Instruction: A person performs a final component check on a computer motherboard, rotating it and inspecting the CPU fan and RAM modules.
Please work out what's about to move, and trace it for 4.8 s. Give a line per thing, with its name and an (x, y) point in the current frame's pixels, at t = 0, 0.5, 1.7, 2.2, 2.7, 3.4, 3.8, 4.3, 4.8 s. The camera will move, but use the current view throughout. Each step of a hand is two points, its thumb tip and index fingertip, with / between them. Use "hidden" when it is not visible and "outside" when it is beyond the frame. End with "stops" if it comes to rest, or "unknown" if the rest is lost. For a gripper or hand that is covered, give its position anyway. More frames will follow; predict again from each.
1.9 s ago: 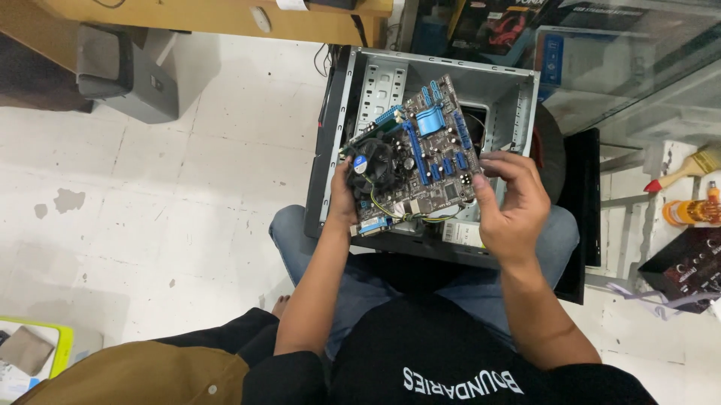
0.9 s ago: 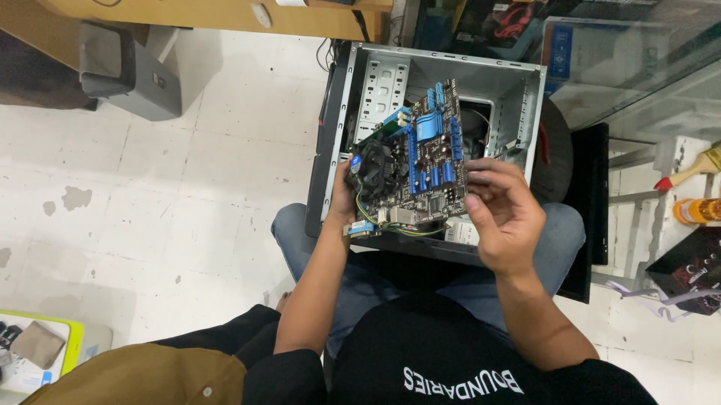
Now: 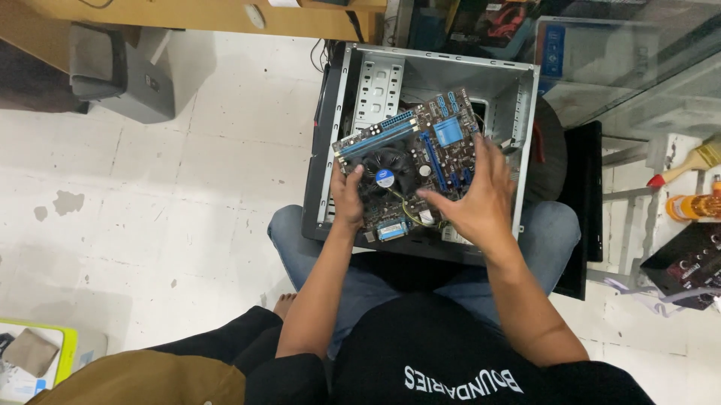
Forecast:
motherboard with CPU fan: (410, 164) (413, 168) (407, 166) (406, 169) (404, 165) (406, 165) (403, 165) (400, 162) (388, 161)
left hand: (364, 165)/(340, 146) (370, 172)/(353, 148) (377, 163)/(351, 152) (379, 158)/(345, 155) (373, 164)/(350, 155) (376, 166)/(352, 154) (376, 164)/(349, 154) (371, 160)/(345, 151) (362, 156)/(327, 156)
right hand: (417, 190)/(477, 136) (426, 188)/(480, 137) (422, 187)/(420, 179) (418, 188)/(422, 180) (422, 184)/(432, 160) (413, 183)/(458, 138) (412, 181)/(451, 140) (415, 182)/(421, 171) (409, 178)/(409, 172)

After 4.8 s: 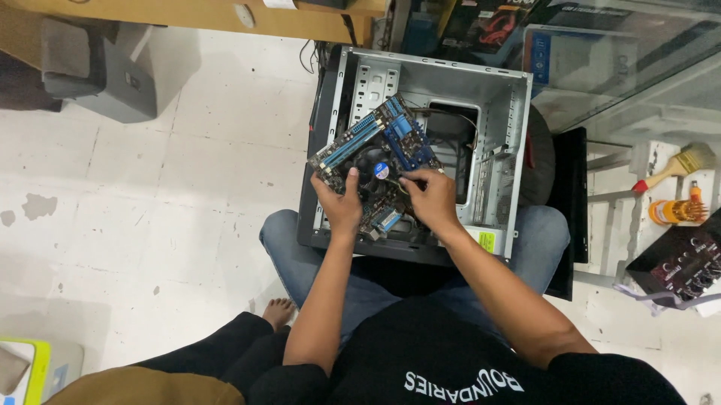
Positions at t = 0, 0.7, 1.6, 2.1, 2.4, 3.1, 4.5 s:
motherboard with CPU fan: (383, 165) (381, 166) (377, 165) (375, 165) (376, 166) (377, 165) (427, 156)
left hand: (357, 160)/(321, 159) (350, 176)/(328, 167) (349, 159)/(310, 165) (352, 161)/(311, 166) (350, 162)/(311, 165) (350, 162)/(312, 164) (342, 164)/(354, 155)
right hand: (404, 182)/(404, 176) (405, 182)/(399, 179) (399, 184)/(397, 179) (397, 180)/(394, 178) (395, 181)/(394, 177) (397, 178)/(395, 173) (516, 186)/(519, 156)

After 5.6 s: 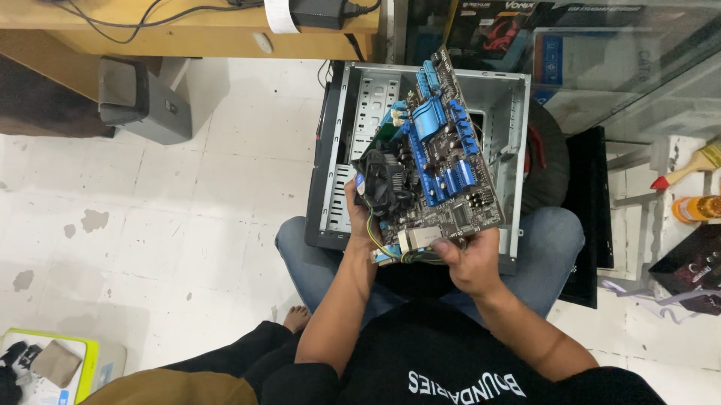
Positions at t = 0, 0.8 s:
left hand: (350, 176)/(378, 173) (298, 197)/(342, 159)
right hand: (432, 240)/(438, 219) (436, 218)/(476, 185)

